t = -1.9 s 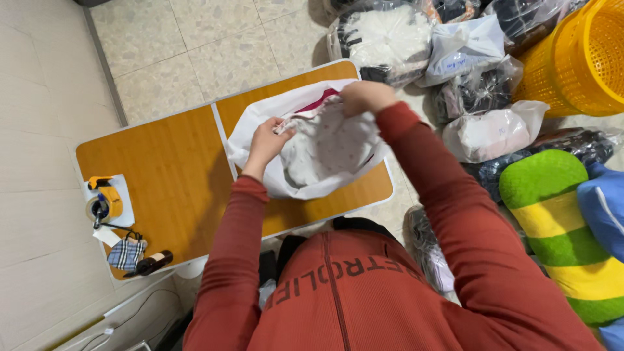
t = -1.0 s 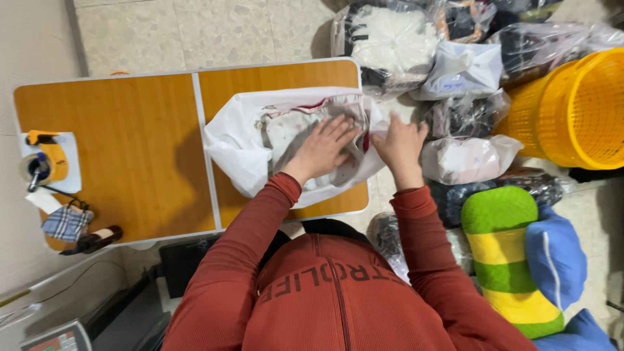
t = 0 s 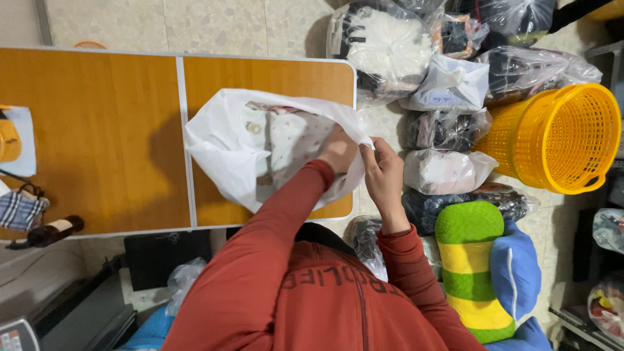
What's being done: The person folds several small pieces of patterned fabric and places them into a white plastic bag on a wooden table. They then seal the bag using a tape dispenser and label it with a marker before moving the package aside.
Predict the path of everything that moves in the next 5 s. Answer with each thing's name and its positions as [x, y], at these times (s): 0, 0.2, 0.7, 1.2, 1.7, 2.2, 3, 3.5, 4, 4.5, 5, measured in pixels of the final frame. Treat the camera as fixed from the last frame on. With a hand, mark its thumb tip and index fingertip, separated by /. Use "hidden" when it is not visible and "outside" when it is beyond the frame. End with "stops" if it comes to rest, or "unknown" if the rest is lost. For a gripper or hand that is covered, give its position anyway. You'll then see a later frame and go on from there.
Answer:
white cloth with small pink pattern: [300, 141] [299, 139] [307, 149] [334, 141] [319, 131] [325, 135] [331, 130] [318, 161] [318, 161] [318, 161] [267, 152]
white plastic bag: [278, 148] [277, 146] [281, 147] [296, 141] [296, 141] [296, 141] [296, 141] [297, 146] [272, 162] [243, 174] [234, 160]
left hand: [360, 149]/[362, 132] [358, 152]/[362, 138] [349, 180]/[361, 162] [278, 166]/[265, 130] [287, 147]/[291, 123] [269, 174]/[282, 129] [284, 156]/[289, 133] [248, 156]/[245, 155] [159, 171]/[168, 168] [136, 196]/[119, 200] [317, 166]/[313, 148]
right hand: [365, 143]/[363, 139] [370, 142]/[368, 137] [365, 145]/[366, 144] [282, 164]/[277, 130] [290, 169]/[298, 123] [298, 169]/[294, 129] [295, 130]/[290, 99] [370, 152]/[391, 151] [353, 149]/[356, 148] [338, 163]/[334, 156] [329, 167]/[326, 173]

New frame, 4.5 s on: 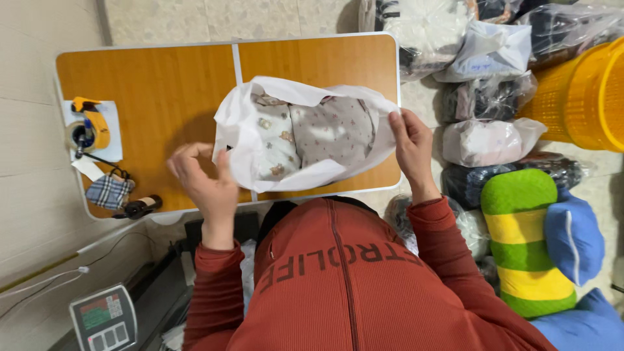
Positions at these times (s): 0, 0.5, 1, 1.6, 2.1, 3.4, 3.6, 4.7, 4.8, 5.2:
white cloth with small pink pattern: [331, 132] [315, 122] [333, 121] [270, 165] stops
white plastic bag: [304, 135] [294, 124] [300, 132] [297, 136] [297, 136] [289, 145] [285, 148] [279, 151] [279, 151] [284, 147]
left hand: [223, 150]/[210, 154] [362, 135]/[357, 120] [344, 176]/[361, 140] [329, 156]/[314, 116] [325, 163]/[316, 127] [217, 152]/[210, 139] [209, 152]/[203, 136] [288, 190]/[274, 170] [297, 202]/[289, 172] [272, 157]/[274, 156]
right hand: [394, 116]/[387, 113] [384, 123]/[379, 131] [389, 121]/[382, 120] [383, 125]/[379, 126] [383, 136]/[378, 133] [286, 179]/[268, 173] [292, 181]/[283, 160] [303, 151]/[313, 105] [293, 148]/[286, 100] [306, 116]/[295, 109]

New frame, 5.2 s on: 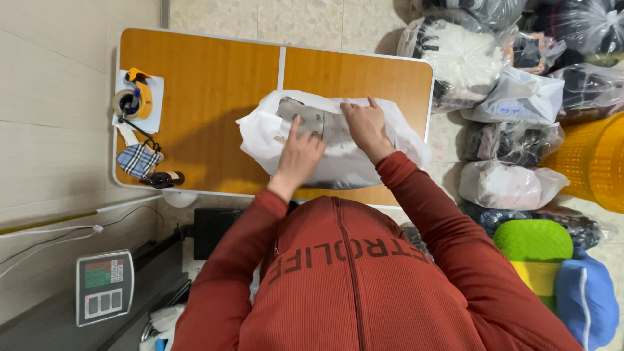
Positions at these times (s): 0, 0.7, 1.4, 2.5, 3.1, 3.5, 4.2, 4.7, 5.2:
white plastic bag: [330, 139] [336, 137] [340, 136] [344, 136] [335, 133] [336, 134] [333, 134] [345, 132] [342, 126]
left hand: [317, 147]/[319, 146] [325, 125]/[333, 120] [357, 170]/[375, 144] [308, 148]/[309, 143] [323, 165]/[324, 167] [286, 134]/[295, 131] [328, 150]/[341, 122] [346, 151]/[359, 125] [349, 155]/[360, 138]
right hand: [354, 115]/[344, 107] [372, 140]/[365, 126] [399, 130]/[406, 131] [342, 134]/[332, 116] [318, 182]/[318, 154] [317, 183]/[319, 152] [333, 184]/[323, 162] [337, 161]/[348, 142] [375, 141]/[375, 129]

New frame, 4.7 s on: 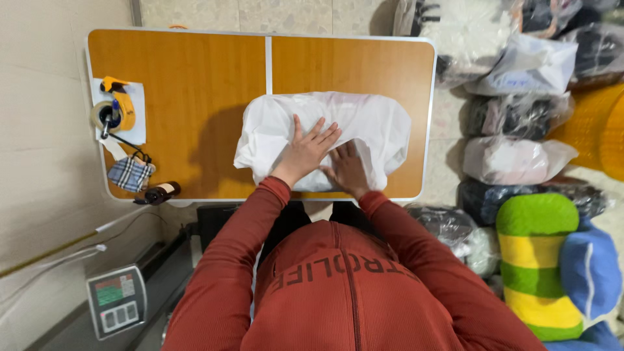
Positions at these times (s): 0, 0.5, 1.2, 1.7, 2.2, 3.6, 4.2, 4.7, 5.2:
left hand: [327, 158]/[338, 131] [331, 161]/[341, 143] [336, 152]/[343, 133] [334, 155]/[343, 138] [333, 157]/[344, 139] [275, 173]/[266, 152] [229, 205]/[225, 191] [283, 236]/[261, 224] [187, 191]/[179, 185]
right hand: [320, 167]/[330, 146] [357, 145]/[356, 131] [381, 123]/[385, 122] [323, 172]/[322, 151] [316, 158]/[316, 140] [327, 182]/[325, 147] [326, 180]/[325, 151] [327, 185]/[329, 154] [329, 182]/[326, 156]

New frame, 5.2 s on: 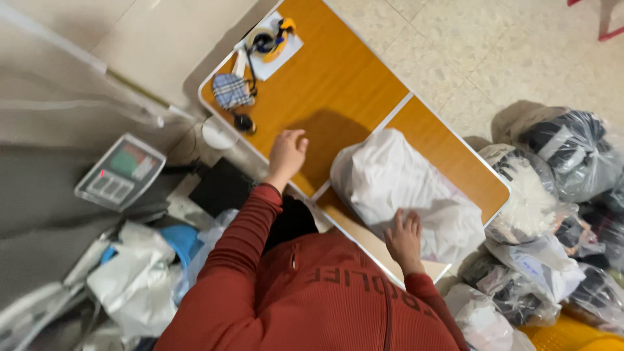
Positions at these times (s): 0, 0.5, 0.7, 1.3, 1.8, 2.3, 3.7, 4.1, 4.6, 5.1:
white plastic bag: [405, 197] [409, 181] [413, 177] [420, 178] [424, 178] [418, 176] [406, 169] [404, 170] [395, 171] [409, 164]
yellow tape dispenser: [271, 40] [271, 40] [271, 40] hidden hidden [281, 32] [406, 161] [385, 168] [376, 177] [344, 217]
left hand: [305, 140]/[302, 131] [269, 41]/[258, 27] [274, 32]/[262, 20] [289, 40]/[279, 25] [320, 76]/[314, 62] [287, 38]/[276, 22] [423, 170]/[409, 170] [403, 180]/[388, 181] [393, 191]/[378, 193] [358, 224]/[351, 224]
right hand: [387, 228]/[402, 209] [399, 215]/[406, 198] [401, 214]/[408, 196] [408, 211]/[417, 194] [405, 211]/[415, 193] [405, 212]/[414, 195] [385, 205]/[400, 190] [387, 206]/[398, 191] [384, 208]/[390, 194] [401, 196]/[407, 181]

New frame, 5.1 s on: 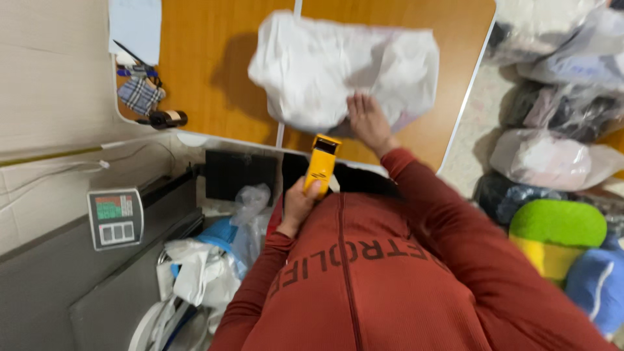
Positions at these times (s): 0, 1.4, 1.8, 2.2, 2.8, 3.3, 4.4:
white plastic bag: [343, 76] [329, 86] [329, 86] [329, 86] [332, 81] [326, 90] [339, 90]
yellow tape dispenser: [320, 166] [312, 172] [315, 163] [320, 154] [310, 152] [312, 160] [310, 160]
left hand: [317, 179]/[315, 180] [299, 198]/[297, 186] [315, 198]/[303, 185] [324, 183]/[312, 176] [314, 175]/[306, 173] [315, 182]/[305, 178] [315, 169]/[301, 175]
right hand: [356, 115]/[352, 95] [326, 125]/[325, 143] [331, 120]/[324, 120] [361, 25]/[349, 32] [318, 48]/[328, 10] [321, 121]/[320, 94] [315, 117]/[335, 121]

